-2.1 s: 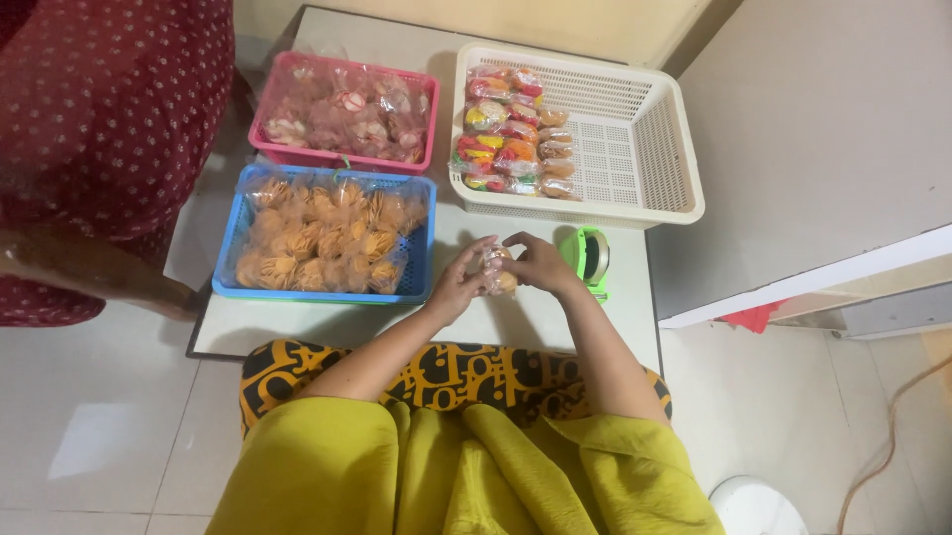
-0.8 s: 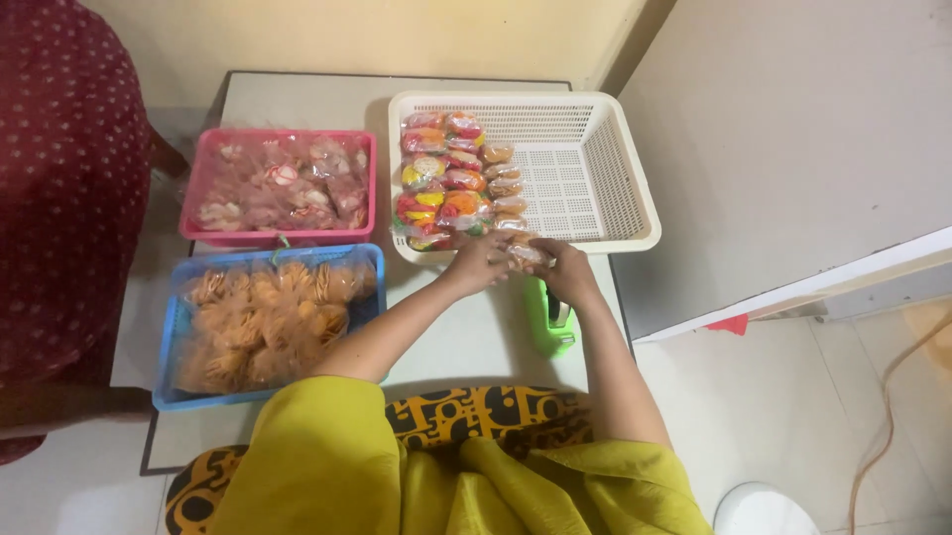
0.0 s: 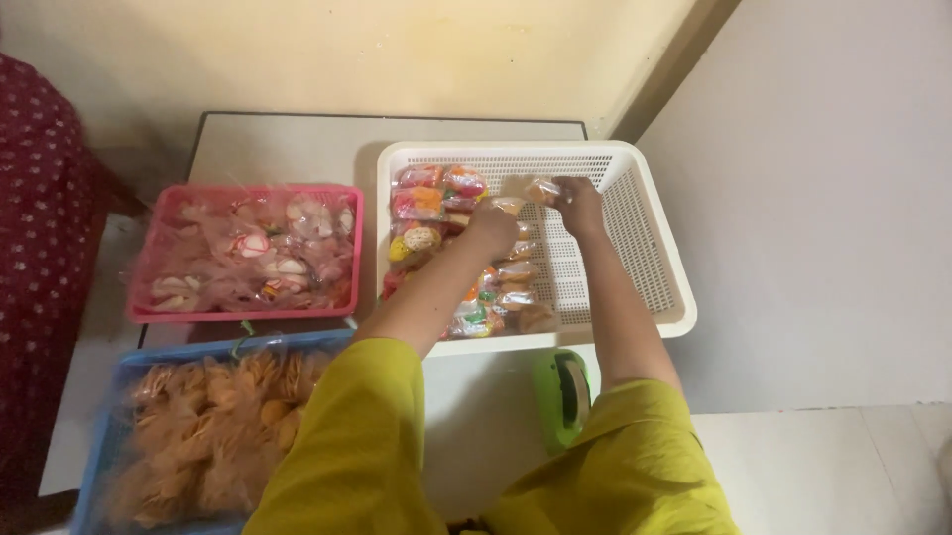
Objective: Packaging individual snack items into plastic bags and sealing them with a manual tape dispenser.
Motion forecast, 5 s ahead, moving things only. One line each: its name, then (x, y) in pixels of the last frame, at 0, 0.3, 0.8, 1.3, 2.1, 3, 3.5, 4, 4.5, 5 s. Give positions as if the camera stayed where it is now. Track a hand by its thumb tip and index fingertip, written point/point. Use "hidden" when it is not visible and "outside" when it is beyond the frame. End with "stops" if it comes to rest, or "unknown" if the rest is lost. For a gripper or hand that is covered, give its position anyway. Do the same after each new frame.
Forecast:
clear packet of brown crackers: (544, 192) (509, 183) (492, 190) (504, 203) stops
clear packet of brown crackers: (313, 466) (313, 466) (313, 466) (313, 466) (313, 466) (313, 466) (319, 460) (343, 452) hidden hidden
left hand: (508, 233)/(503, 239) (515, 232)/(509, 233) (501, 229)/(495, 241) (502, 254)/(504, 257) (474, 306)/(484, 284) (328, 415)/(328, 401) (333, 460)/(323, 447) (360, 420)/(346, 426) (448, 427)/(441, 431) (474, 468)/(466, 450)
right hand: (550, 196)/(555, 178) (521, 186)/(520, 172) (512, 194)/(507, 177) (554, 281)/(553, 271) (572, 285)/(567, 268) (504, 381)/(503, 358) (518, 377)/(516, 353) (481, 396)/(473, 366) (414, 462)/(422, 414) (460, 462)/(459, 438)

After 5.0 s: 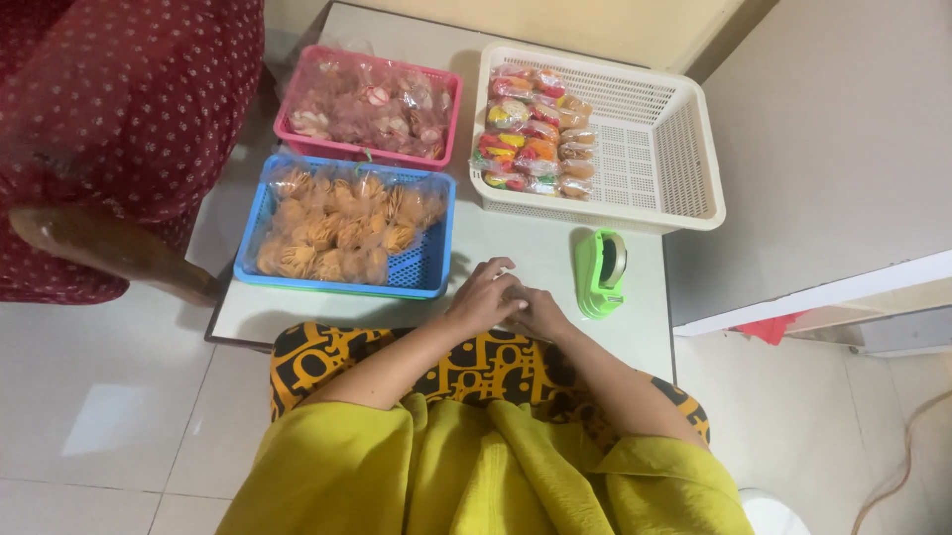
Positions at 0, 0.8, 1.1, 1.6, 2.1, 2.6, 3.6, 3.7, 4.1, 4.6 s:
left hand: (520, 304)/(515, 291) (491, 282)/(495, 278) (492, 284)/(501, 266) (492, 294)/(490, 280) (496, 293)/(499, 288) (495, 301)/(497, 268) (493, 293)/(492, 274) (492, 292)/(493, 273) (493, 279)/(493, 277) (486, 280)/(494, 268)
right hand: (500, 316)/(502, 300) (528, 282)/(529, 277) (523, 297)/(525, 275) (526, 286)/(531, 276) (527, 286)/(530, 280) (526, 282)/(525, 271) (538, 288)/(529, 265) (530, 294)/(526, 273) (527, 280)/(527, 276) (527, 277)/(525, 274)

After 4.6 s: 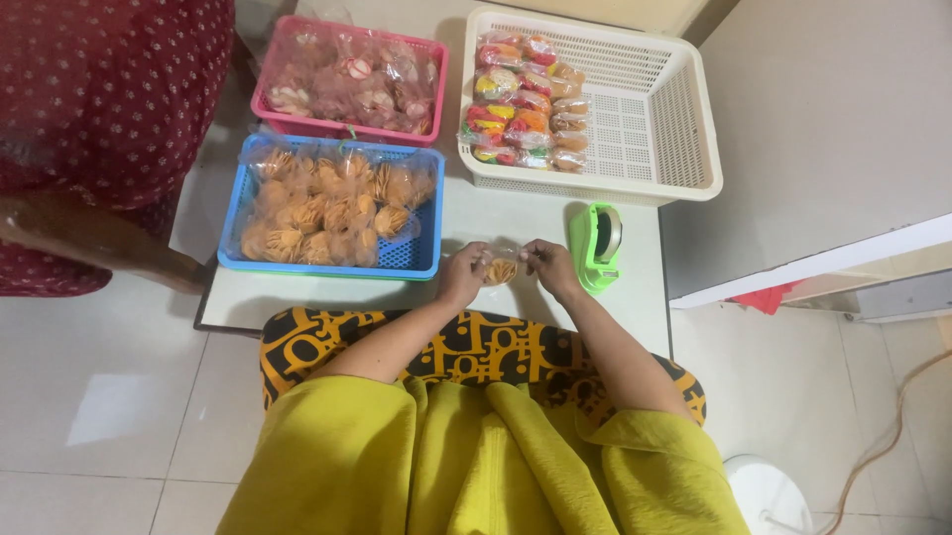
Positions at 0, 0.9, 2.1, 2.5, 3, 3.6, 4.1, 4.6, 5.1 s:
left hand: (479, 261)/(487, 249) (488, 260)/(491, 258) (482, 275)/(484, 274) (480, 268)/(480, 266) (486, 260)/(484, 260) (500, 281)/(495, 266) (497, 277)/(495, 261) (506, 278)/(500, 267) (500, 268)/(498, 267)
right hand: (522, 257)/(519, 254) (531, 258)/(532, 256) (523, 245)/(523, 242) (502, 268)/(499, 244) (507, 257)/(500, 256) (511, 270)/(509, 267) (506, 271)/(505, 270) (510, 275)/(502, 251) (521, 273)/(517, 249)

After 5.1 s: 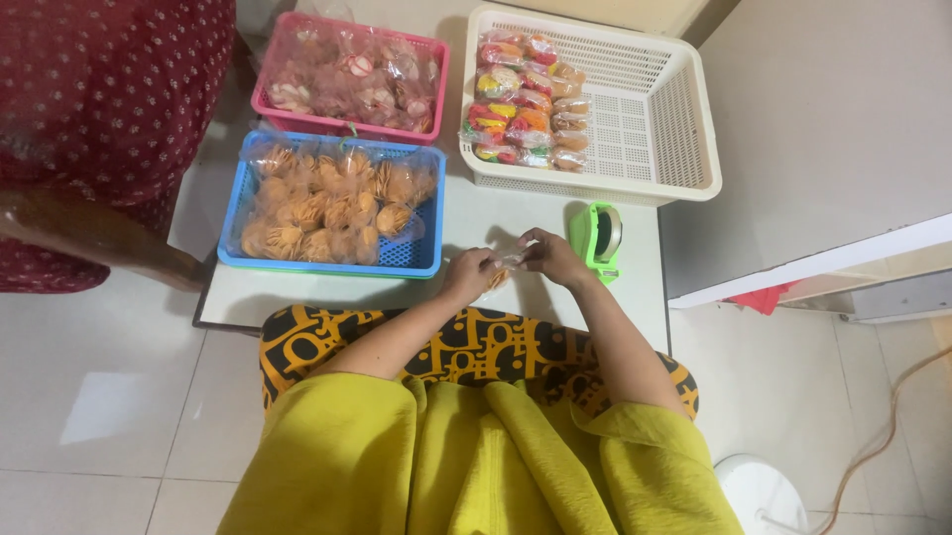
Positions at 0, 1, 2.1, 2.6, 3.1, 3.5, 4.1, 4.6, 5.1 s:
right hand: (520, 272)/(516, 247) (502, 276)/(500, 265) (500, 269)/(500, 257) (502, 269)/(503, 250) (501, 264)/(494, 252) stops

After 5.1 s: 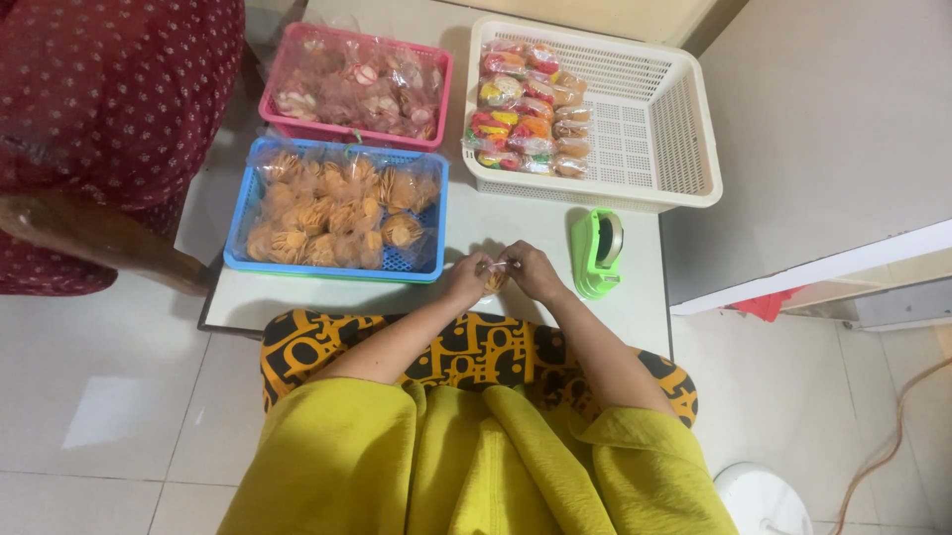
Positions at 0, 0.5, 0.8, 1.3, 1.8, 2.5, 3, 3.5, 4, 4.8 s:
left hand: (494, 272)/(494, 268) (493, 264)/(494, 265) (494, 266)/(494, 266) (499, 272)/(497, 267) (497, 273)/(495, 271) (496, 263)/(493, 264) (498, 261)/(495, 262) (496, 265)/(495, 259) (493, 258)/(490, 241) (510, 265)/(512, 237)
right hand: (500, 268)/(499, 263) (500, 269)/(500, 266) (500, 269)/(501, 266) (501, 271)/(501, 268) (499, 274)/(501, 270) (493, 268)/(494, 261) (496, 262)/(498, 265) (497, 273)/(501, 269) (493, 268)/(502, 235) (497, 258)/(498, 247)

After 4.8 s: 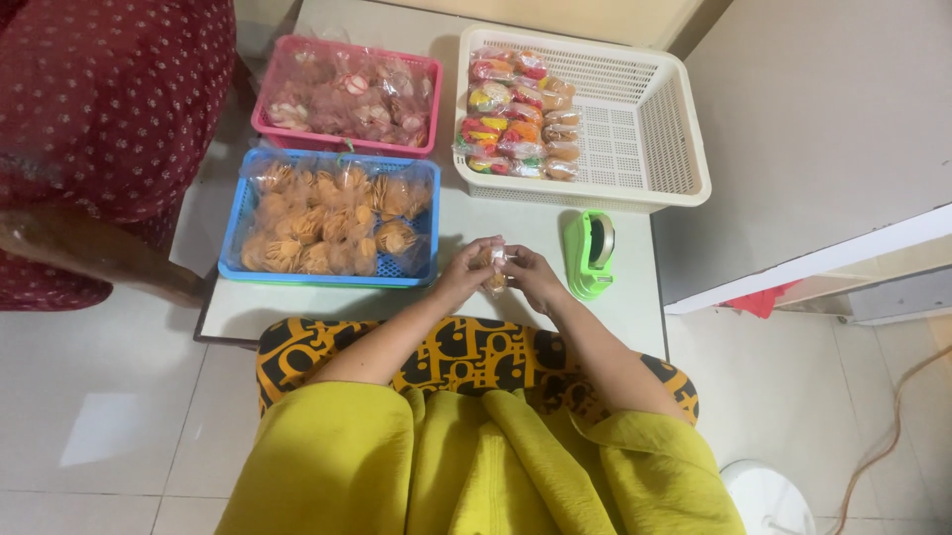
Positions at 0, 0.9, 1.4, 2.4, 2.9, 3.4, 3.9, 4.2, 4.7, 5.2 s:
clear packet of brown crackers: (497, 267) (492, 262) (491, 262) (492, 264) (500, 268) (497, 267) (493, 273) (493, 262) (506, 211) (579, 167)
left hand: (503, 267)/(504, 239) (489, 268)/(503, 236) (487, 269)/(500, 238) (487, 271)/(501, 241) (494, 282)/(510, 248) (496, 279)/(512, 251) (496, 282)/(511, 258) (500, 271)/(511, 245) (503, 209)/(495, 183) (565, 184)/(568, 155)
right hand: (491, 260)/(491, 250) (607, 266)/(611, 265) (606, 271)/(608, 270) (614, 297)/(611, 299) (533, 277)/(531, 242) (502, 270)/(507, 219) (498, 271)/(512, 227) (500, 256)/(516, 222) (507, 240)/(522, 189) (588, 177)/(595, 149)

